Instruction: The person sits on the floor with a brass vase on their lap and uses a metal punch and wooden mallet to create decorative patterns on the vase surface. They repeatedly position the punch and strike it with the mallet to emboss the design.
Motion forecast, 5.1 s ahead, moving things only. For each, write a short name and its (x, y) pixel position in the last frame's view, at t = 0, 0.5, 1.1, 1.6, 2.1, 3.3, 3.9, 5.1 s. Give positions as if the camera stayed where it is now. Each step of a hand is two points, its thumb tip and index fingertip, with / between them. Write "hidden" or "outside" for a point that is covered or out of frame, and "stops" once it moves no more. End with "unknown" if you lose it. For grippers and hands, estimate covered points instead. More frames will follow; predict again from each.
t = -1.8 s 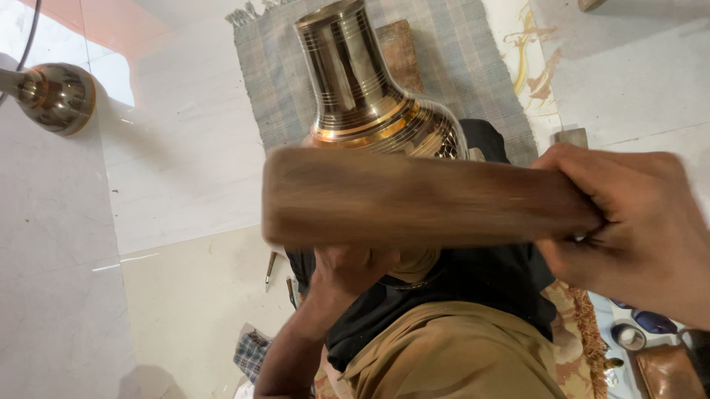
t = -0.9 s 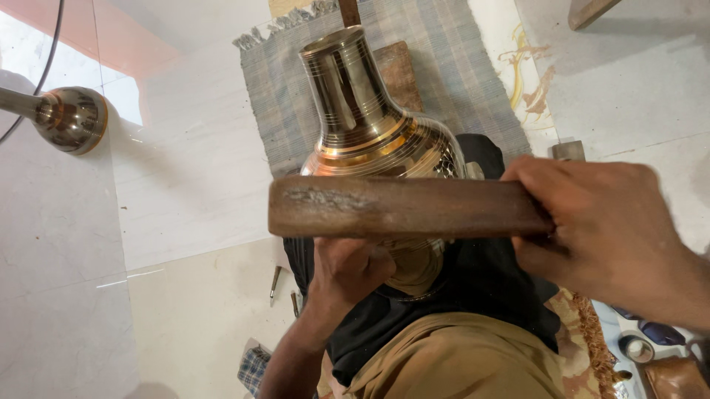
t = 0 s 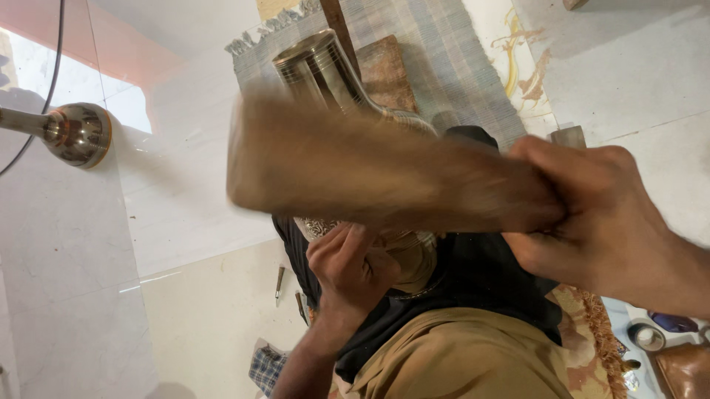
flat wooden mallet: (399, 172) (433, 224) (419, 192) (354, 230) (362, 215) (358, 198) (387, 174) (393, 193)
left hand: (364, 248)/(378, 214) (377, 239)/(384, 213) (366, 241)/(372, 204) (376, 251)/(370, 233) (374, 247)/(375, 232) (369, 246)/(379, 230) (379, 227)/(363, 216) (372, 242)/(379, 211)
right hand: (512, 226)/(507, 186) (515, 247)/(517, 211) (502, 226)/(493, 188) (496, 225)/(494, 185) (506, 230)/(494, 181) (508, 225)/(497, 179) (469, 222)/(464, 193) (507, 220)/(502, 181)

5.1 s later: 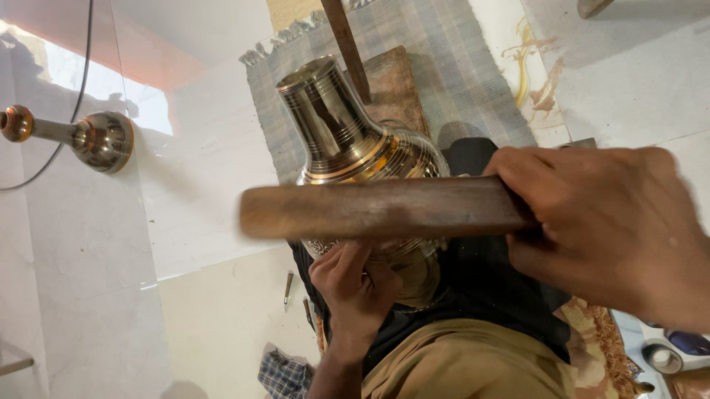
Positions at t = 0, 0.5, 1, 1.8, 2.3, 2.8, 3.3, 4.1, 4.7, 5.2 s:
flat wooden mallet: (394, 208) (400, 198) (348, 222) (299, 272) (368, 239) (305, 263) (347, 224) (366, 248) (360, 215) (267, 287)
left hand: (372, 257)/(379, 227) (358, 248)/(366, 227) (364, 254)/(353, 240) (381, 263)/(361, 242) (382, 262)/(370, 247) (374, 263)/(368, 245) (357, 258)/(341, 234) (372, 262)/(368, 259) (359, 254)/(327, 240) (381, 262)/(368, 258)
right hand: (510, 240)/(505, 200) (513, 245)/(513, 213) (485, 234)/(456, 181) (476, 252)/(462, 206) (480, 245)/(465, 202) (478, 234)/(465, 193) (497, 242)/(480, 202) (468, 256)/(451, 201) (493, 228)/(471, 180) (448, 266)/(425, 214)

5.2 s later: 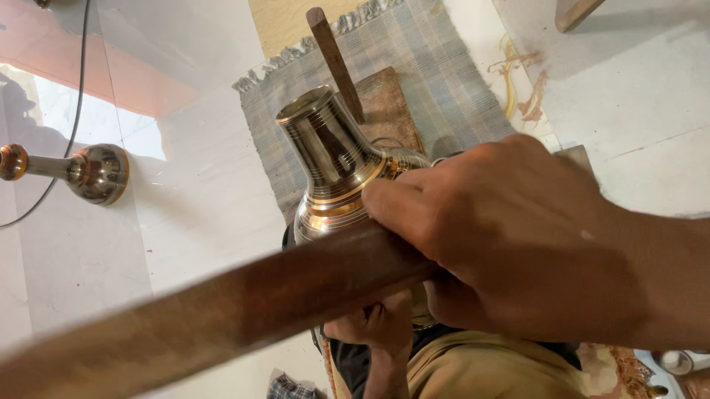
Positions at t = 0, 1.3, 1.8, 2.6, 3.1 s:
flat wooden mallet: (266, 305) (293, 306) (368, 243) (417, 200) (395, 238)
left hand: (379, 274)/(365, 270) (383, 287)/(372, 274) (372, 270)/(365, 270) (357, 281)/(354, 254) (366, 296)/(358, 269)
right hand: (442, 273)/(415, 224) (452, 279)/(428, 224) (478, 264)/(464, 215) (483, 259)/(475, 218) (517, 265)/(486, 229)

